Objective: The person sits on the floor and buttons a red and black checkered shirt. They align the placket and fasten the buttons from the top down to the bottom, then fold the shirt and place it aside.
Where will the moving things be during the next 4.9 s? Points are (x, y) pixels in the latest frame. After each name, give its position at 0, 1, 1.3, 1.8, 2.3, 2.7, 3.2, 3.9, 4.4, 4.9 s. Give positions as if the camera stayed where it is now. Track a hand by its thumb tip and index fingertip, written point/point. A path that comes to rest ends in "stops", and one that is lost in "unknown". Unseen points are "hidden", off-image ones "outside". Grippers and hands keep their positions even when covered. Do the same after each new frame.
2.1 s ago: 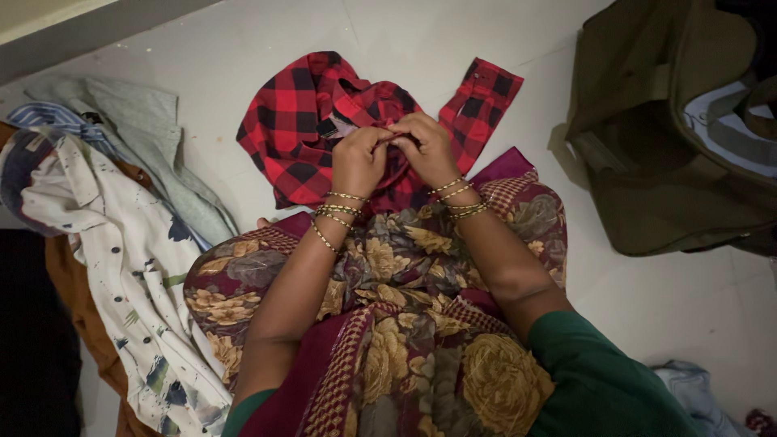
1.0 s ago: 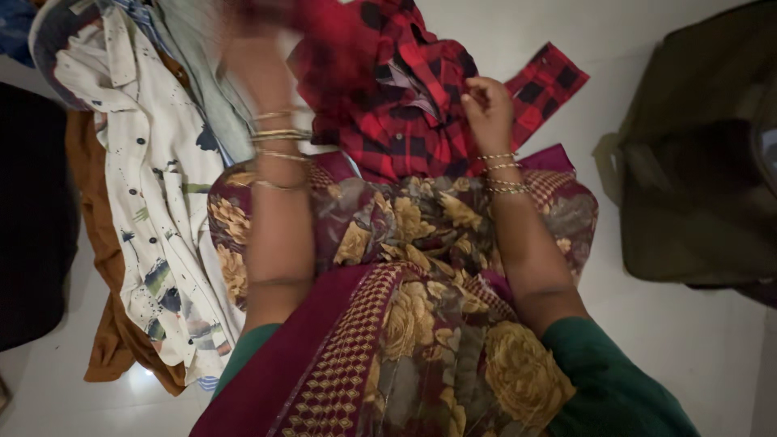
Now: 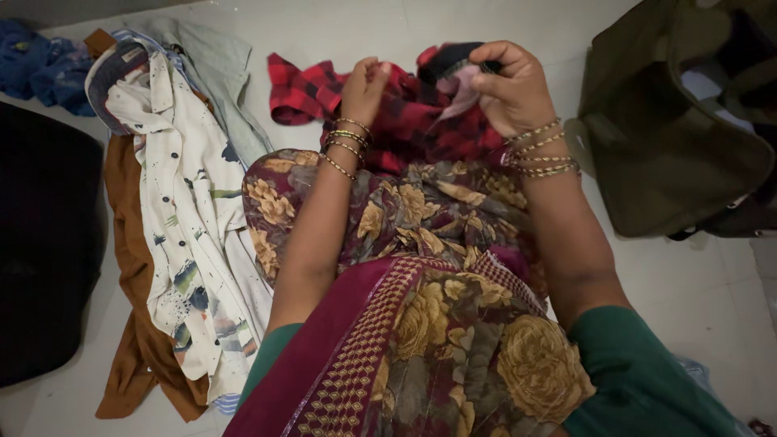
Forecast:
red and black checkered shirt: (407, 112) (441, 94) (420, 118) (408, 96) (409, 97) (412, 97) (423, 107) (420, 101) (418, 93) (429, 92)
left hand: (388, 66)/(377, 60) (346, 7)/(355, 12) (361, 70)/(361, 87) (380, 57)/(368, 50) (394, 129)/(379, 106) (397, 91)/(389, 90) (414, 93)/(411, 85) (415, 87)/(413, 89) (406, 29)/(405, 35) (424, 32)/(424, 36)
right hand: (474, 79)/(476, 58) (569, 41)/(569, 32) (507, 102)/(500, 94) (472, 51)/(483, 7) (426, 150)/(414, 135) (424, 108)/(426, 104) (417, 139)/(413, 128) (410, 158)/(408, 150) (413, 111)/(407, 87) (534, 94)/(482, 120)

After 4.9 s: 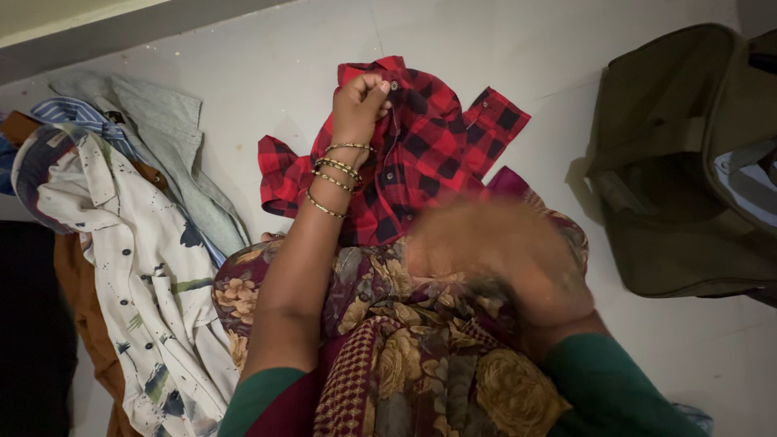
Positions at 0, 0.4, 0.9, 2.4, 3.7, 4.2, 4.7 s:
left hand: (385, 84)/(386, 87) (368, 70)/(370, 72) (395, 82)/(396, 85) (414, 102)/(408, 103) (408, 110)/(405, 105) (408, 110)/(408, 103) (413, 111)/(413, 106)
right hand: (507, 241)/(449, 262) (727, 424)/outside (443, 100)/(440, 91) (427, 101)/(430, 100) (422, 113)/(425, 88) (420, 113)/(416, 92) (424, 110)/(421, 96)

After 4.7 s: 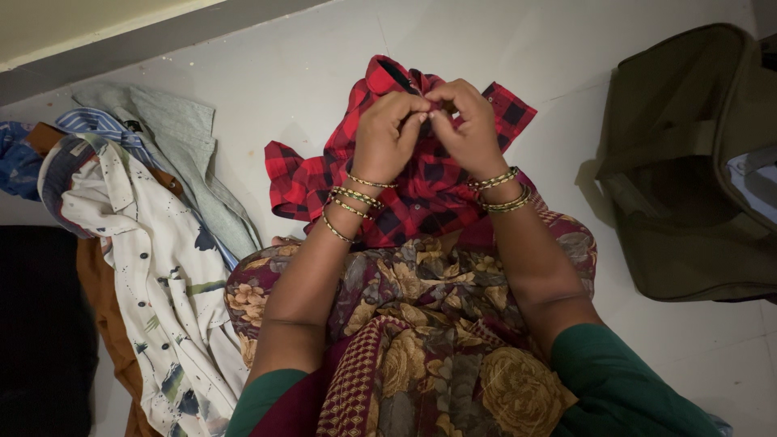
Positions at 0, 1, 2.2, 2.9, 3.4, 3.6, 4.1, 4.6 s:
left hand: (422, 113)/(423, 107) (427, 129)/(415, 120) (407, 111)/(405, 112) (414, 115)/(412, 120) (409, 113)/(408, 119) (408, 113)/(407, 119) (408, 113)/(404, 114) (406, 114)/(405, 104)
right hand: (434, 111)/(430, 98) (452, 85)/(449, 71) (421, 113)/(424, 115) (424, 110)/(424, 111) (421, 113)/(423, 115) (420, 114)/(423, 116) (418, 113)/(420, 114) (416, 112)/(419, 106)

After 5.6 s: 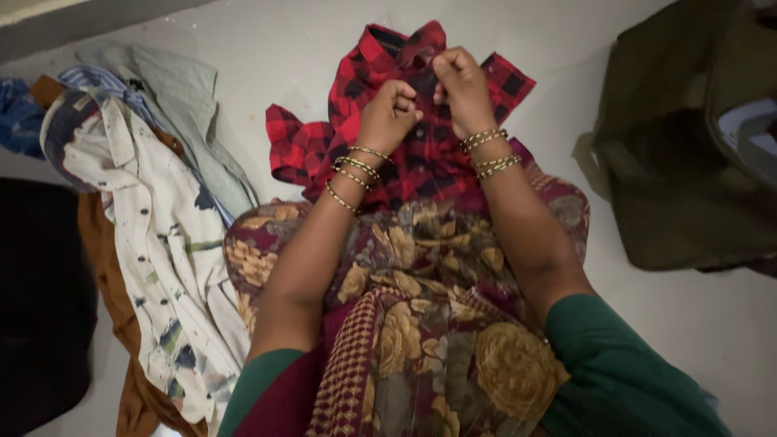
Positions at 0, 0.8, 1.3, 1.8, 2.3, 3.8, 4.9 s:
red and black checkered shirt: (415, 127) (425, 123) (417, 111) (411, 108) (411, 112) (407, 103) (406, 99)
left hand: (419, 112)/(410, 95) (403, 69)/(400, 74) (404, 146)/(395, 148) (416, 171)/(407, 171) (387, 121)/(381, 128) (401, 121)/(401, 125) (398, 123)/(396, 118)
right hand: (438, 58)/(438, 68) (494, 34)/(491, 52) (443, 127)/(445, 98) (437, 139)/(465, 93) (473, 101)/(480, 70) (411, 120)/(411, 120) (410, 122)/(408, 120)

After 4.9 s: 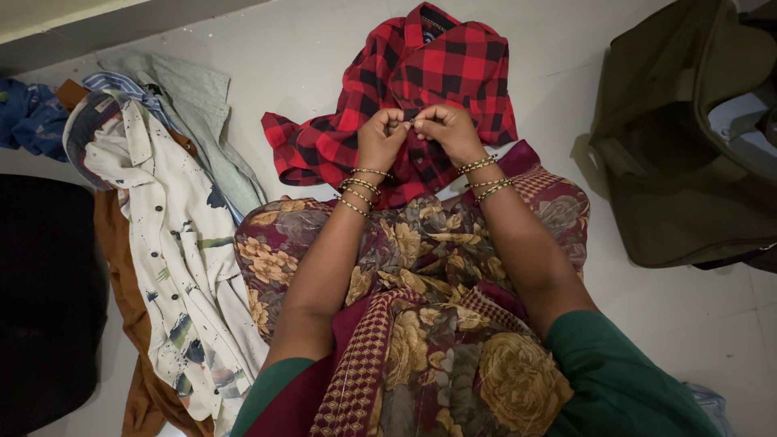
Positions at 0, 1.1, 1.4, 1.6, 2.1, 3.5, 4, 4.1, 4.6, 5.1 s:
red and black checkered shirt: (415, 100) (419, 103) (419, 102) (416, 103) (418, 102) hidden (341, 87) (352, 85) (376, 108) (382, 89)
right hand: (419, 122)/(416, 121) (420, 124)/(424, 125) (418, 121)/(426, 117) (419, 120)/(425, 96) (420, 117)/(419, 107) (502, 39)/(496, 28) (440, 52)/(450, 44) (465, 33)/(472, 27) (485, 62)/(498, 23) (428, 169)/(413, 145)

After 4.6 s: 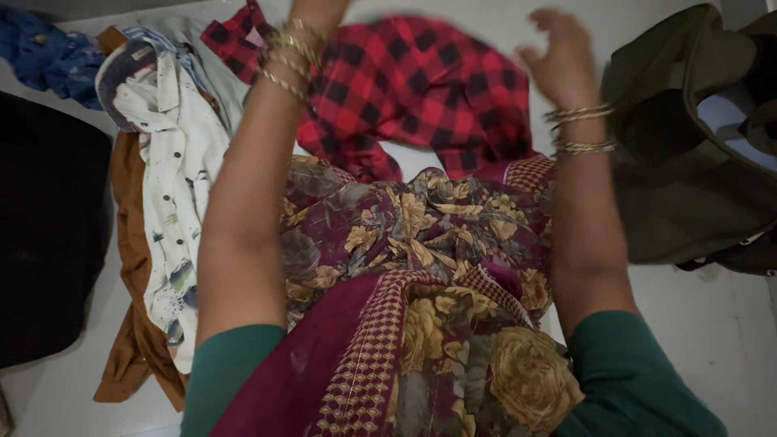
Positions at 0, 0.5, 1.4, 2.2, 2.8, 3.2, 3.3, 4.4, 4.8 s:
red and black checkered shirt: (407, 87) (411, 76) (434, 80) (444, 76) (449, 63) (443, 68) (434, 71) (452, 86) (455, 82)
left hand: (355, 10)/outside (380, 115)/(359, 92) (369, 124)/(374, 82) (385, 77)/(382, 60) (359, 61)/(364, 52) (374, 90)/(383, 82) (369, 140)/(363, 138) (425, 97)/(417, 98) (424, 93)/(423, 95)
right hand: (517, 52)/(534, 16) (443, 160)/(432, 136) (438, 132)/(429, 104) (436, 91)/(417, 93) (457, 81)/(453, 97) (464, 93)/(473, 67) (471, 93)/(472, 73) (434, 106)/(428, 103) (440, 102)/(435, 96)

